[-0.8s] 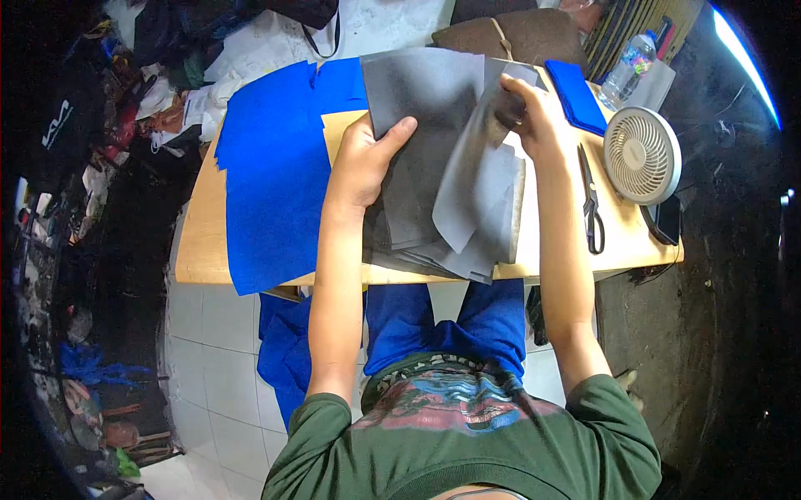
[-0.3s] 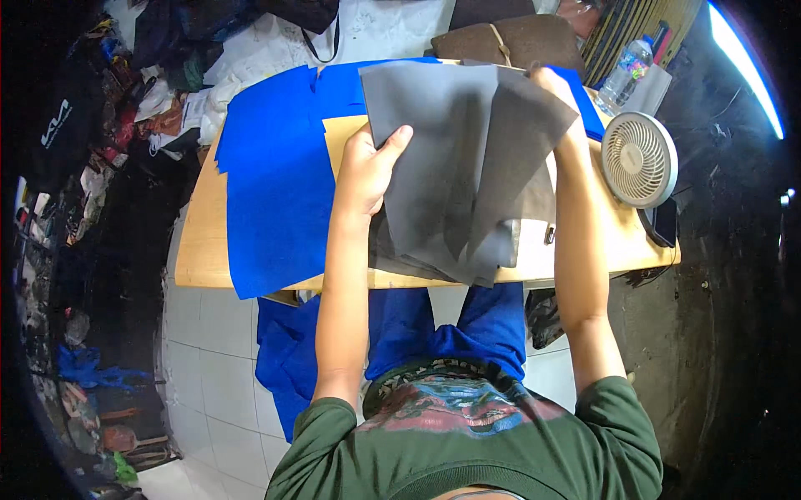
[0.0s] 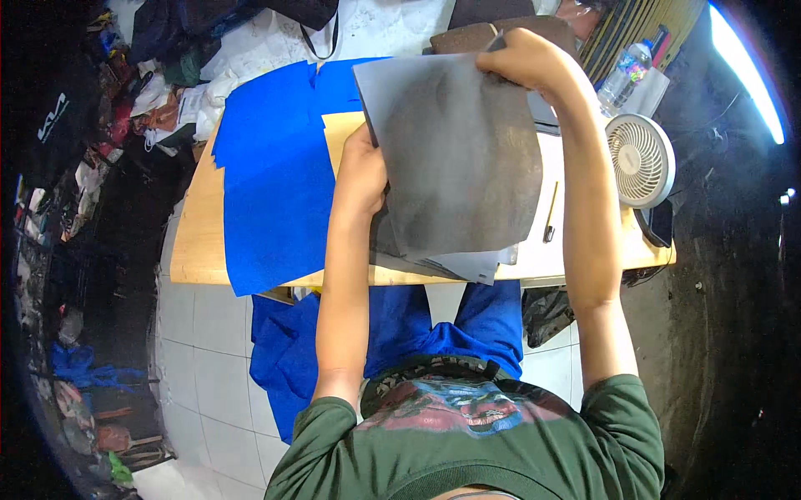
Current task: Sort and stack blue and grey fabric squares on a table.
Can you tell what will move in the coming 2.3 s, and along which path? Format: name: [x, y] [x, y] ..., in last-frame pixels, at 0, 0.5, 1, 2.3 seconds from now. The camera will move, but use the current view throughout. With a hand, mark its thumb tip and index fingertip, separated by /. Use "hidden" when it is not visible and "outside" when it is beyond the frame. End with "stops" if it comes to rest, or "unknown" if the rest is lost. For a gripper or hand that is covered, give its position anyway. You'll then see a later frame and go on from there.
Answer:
bunch of grey fabric squares: [425, 144] [431, 155] [431, 149] [259, 157]
grey fabric square: [461, 155] [443, 157] [437, 149] [254, 152]
left hand: [403, 130]/[405, 118] [399, 131]/[406, 118] [395, 117]/[395, 107] [225, 176]/[224, 166]
right hand: [473, 61]/[503, 65] [478, 84]/[470, 90] [476, 73]/[486, 72] [477, 152]/[488, 141]

